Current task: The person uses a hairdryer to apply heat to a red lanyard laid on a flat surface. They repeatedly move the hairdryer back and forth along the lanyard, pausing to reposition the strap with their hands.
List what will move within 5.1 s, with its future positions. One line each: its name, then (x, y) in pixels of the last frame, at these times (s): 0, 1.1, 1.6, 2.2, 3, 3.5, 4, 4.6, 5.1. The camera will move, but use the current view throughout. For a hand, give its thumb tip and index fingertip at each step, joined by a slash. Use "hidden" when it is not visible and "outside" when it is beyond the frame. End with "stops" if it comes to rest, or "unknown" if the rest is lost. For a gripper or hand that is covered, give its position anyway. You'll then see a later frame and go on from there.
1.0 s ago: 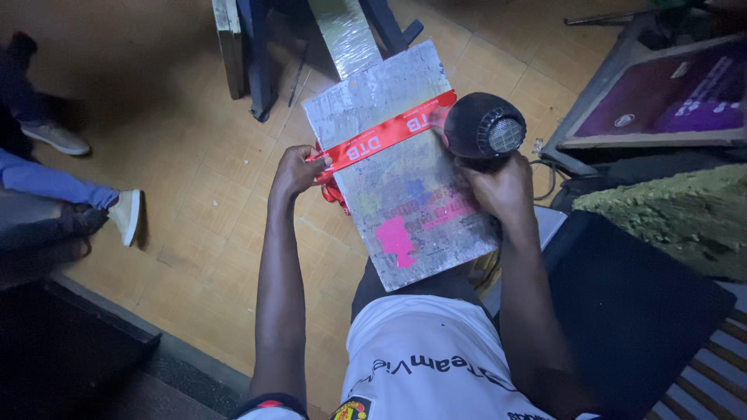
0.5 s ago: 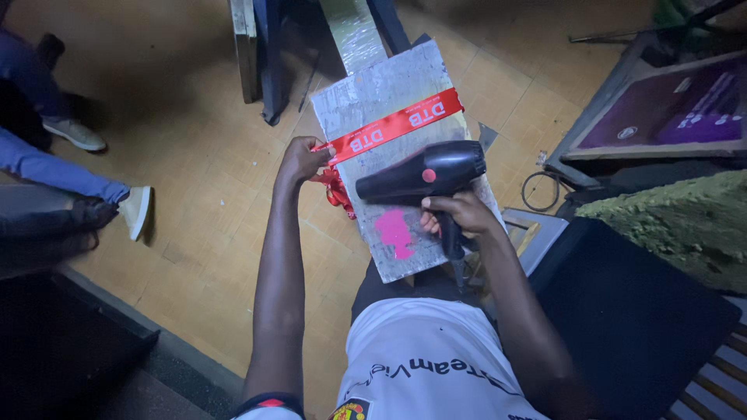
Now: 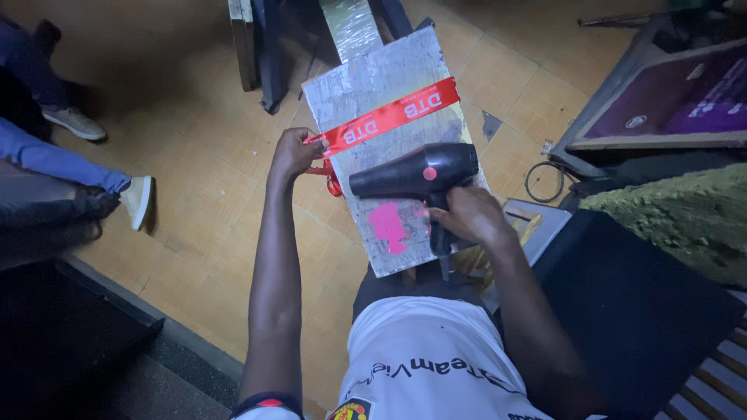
black hairdryer: (430, 175) (427, 176) (427, 176) (427, 176) (427, 176) (427, 176) (429, 174) (414, 132) (406, 118)
red printed lanyard: (385, 119) (354, 130) (369, 127) (377, 121) (378, 120) (381, 124) (385, 118) (374, 115) (362, 127)
left hand: (326, 144)/(318, 148) (294, 135)/(296, 148) (356, 126)/(361, 123) (313, 137)/(310, 142) (313, 139)/(312, 146) (316, 141)/(317, 145) (321, 138)/(323, 141) (324, 138)/(325, 139) (324, 141)/(320, 144)
right hand: (427, 212)/(453, 215) (411, 106)/(415, 106) (386, 118)/(386, 119) (453, 86)/(450, 85) (453, 67)/(456, 65) (474, 73)/(463, 73) (444, 209)/(452, 203) (398, 170)/(402, 181) (403, 149)/(418, 158)

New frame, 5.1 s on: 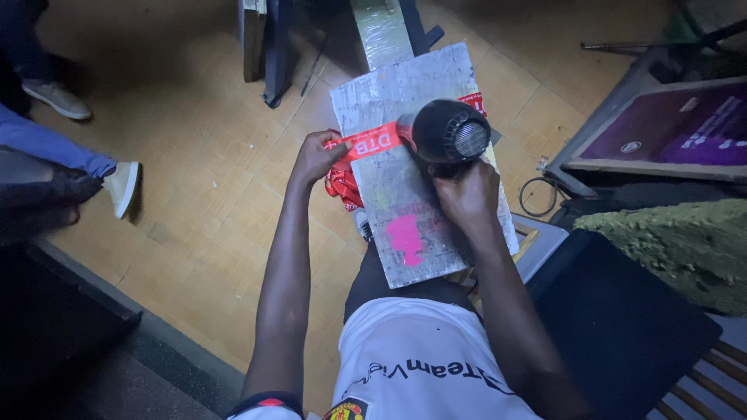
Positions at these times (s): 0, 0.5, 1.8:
black hairdryer: (447, 135) (494, 125) (493, 132)
right hand: (441, 165)/(454, 175) (486, 159)/(494, 166) (468, 166)/(471, 172)

